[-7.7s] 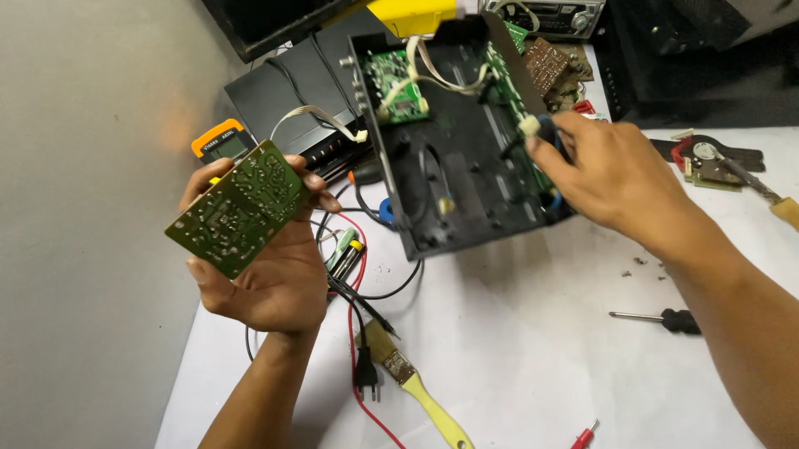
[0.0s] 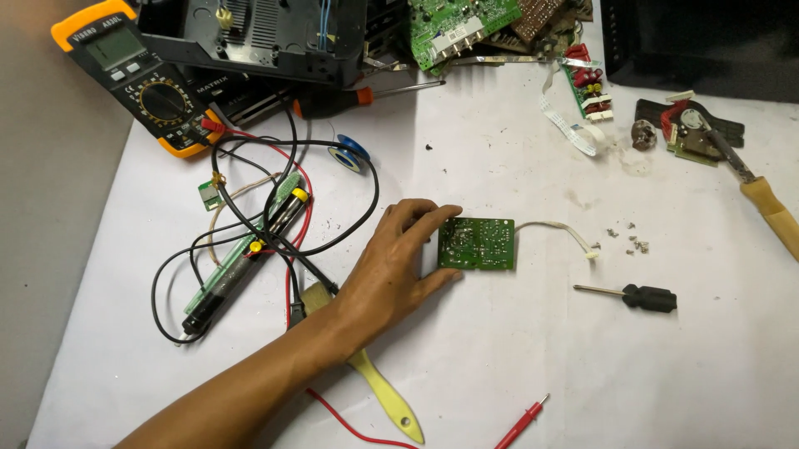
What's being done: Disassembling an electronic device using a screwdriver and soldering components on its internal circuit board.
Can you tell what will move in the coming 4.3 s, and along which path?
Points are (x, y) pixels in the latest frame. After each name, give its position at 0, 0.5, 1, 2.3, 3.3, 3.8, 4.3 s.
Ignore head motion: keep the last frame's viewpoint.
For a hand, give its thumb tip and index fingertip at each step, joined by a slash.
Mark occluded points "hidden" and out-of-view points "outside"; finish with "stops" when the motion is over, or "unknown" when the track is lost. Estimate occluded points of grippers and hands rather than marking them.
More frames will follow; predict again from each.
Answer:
black and yellow desoldering pump: (247, 259) (247, 259) (299, 198) (252, 192) (259, 154) (260, 147) (243, 200)
wooden-handled soldering iron: (753, 187) (753, 187) (753, 187) (753, 187) outside outside outside
left hand: (452, 273)/(457, 209) (380, 245)/(390, 223) (276, 212)/(278, 216) (166, 136)/(234, 207) (295, 158)/(200, 48) (293, 152)/(272, 109) (182, 179)/(232, 241)

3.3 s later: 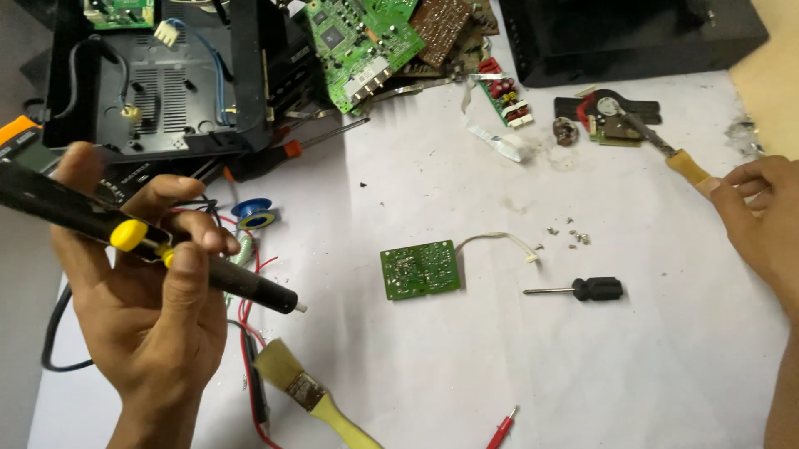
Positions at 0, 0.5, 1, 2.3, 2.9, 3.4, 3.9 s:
black and yellow desoldering pump: (150, 243) (138, 242) (106, 305) (506, 356) (588, 337) (577, 323) (348, 308)
wooden-handled soldering iron: (677, 158) (681, 159) (712, 113) hidden hidden hidden (747, 295)
left hand: (184, 240)/(72, 161) (173, 239)/(149, 203) outside/(120, 338) (537, 310)/(562, 273) (647, 257)/(645, 234) (633, 268)/(636, 237) (408, 310)/(389, 253)
right hand: (709, 181)/(723, 183) (703, 195)/(712, 188) (762, 151)/(768, 133) (595, 275)/(632, 268) (609, 412)/(649, 427) (617, 252)/(655, 215) (684, 232)/(686, 223)

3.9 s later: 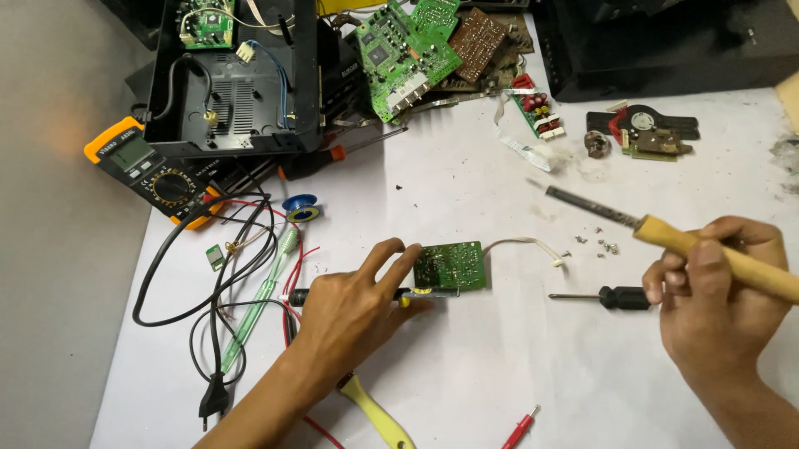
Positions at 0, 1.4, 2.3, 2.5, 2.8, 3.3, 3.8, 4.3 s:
wooden-handled soldering iron: (649, 228) (595, 279) (744, 188) (723, 175) (699, 164) (703, 160) (692, 162) (693, 161)
left hand: (430, 304)/(414, 248) (415, 296)/(428, 244) (421, 306)/(426, 247) stops
right hand: (702, 241)/(707, 234) (621, 278)/(626, 275) (782, 195)/(761, 213) (763, 170)/(754, 174) (732, 158)/(733, 162) (738, 155)/(735, 160) (722, 152)/(726, 164) (723, 151)/(730, 160)

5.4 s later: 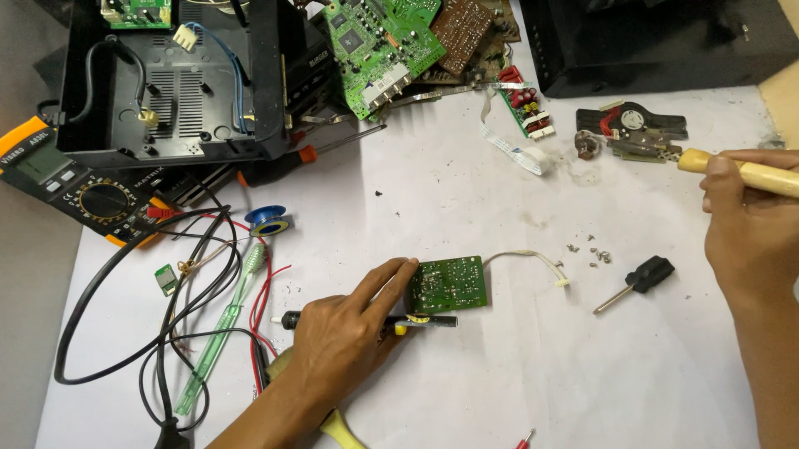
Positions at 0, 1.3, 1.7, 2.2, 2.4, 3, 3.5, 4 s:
wooden-handled soldering iron: (690, 161) (583, 264) stops
right hand: (722, 153)/(726, 160) (616, 254)/(617, 259) stops

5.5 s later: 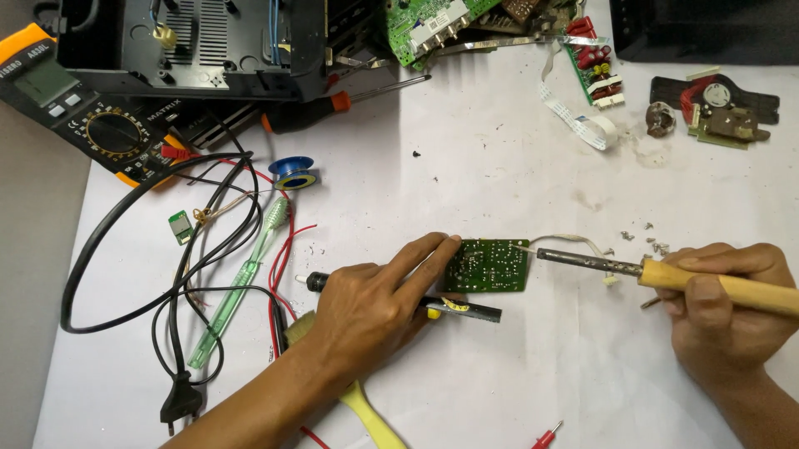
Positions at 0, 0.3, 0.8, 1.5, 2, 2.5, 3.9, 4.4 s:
right hand: (701, 270)/(699, 271) (696, 270)/(695, 269) (696, 268)/(697, 268) (687, 272)/(694, 272) (689, 266)/(694, 270) (684, 268)/(689, 269) (685, 268)/(688, 268) (680, 262)/(683, 265)

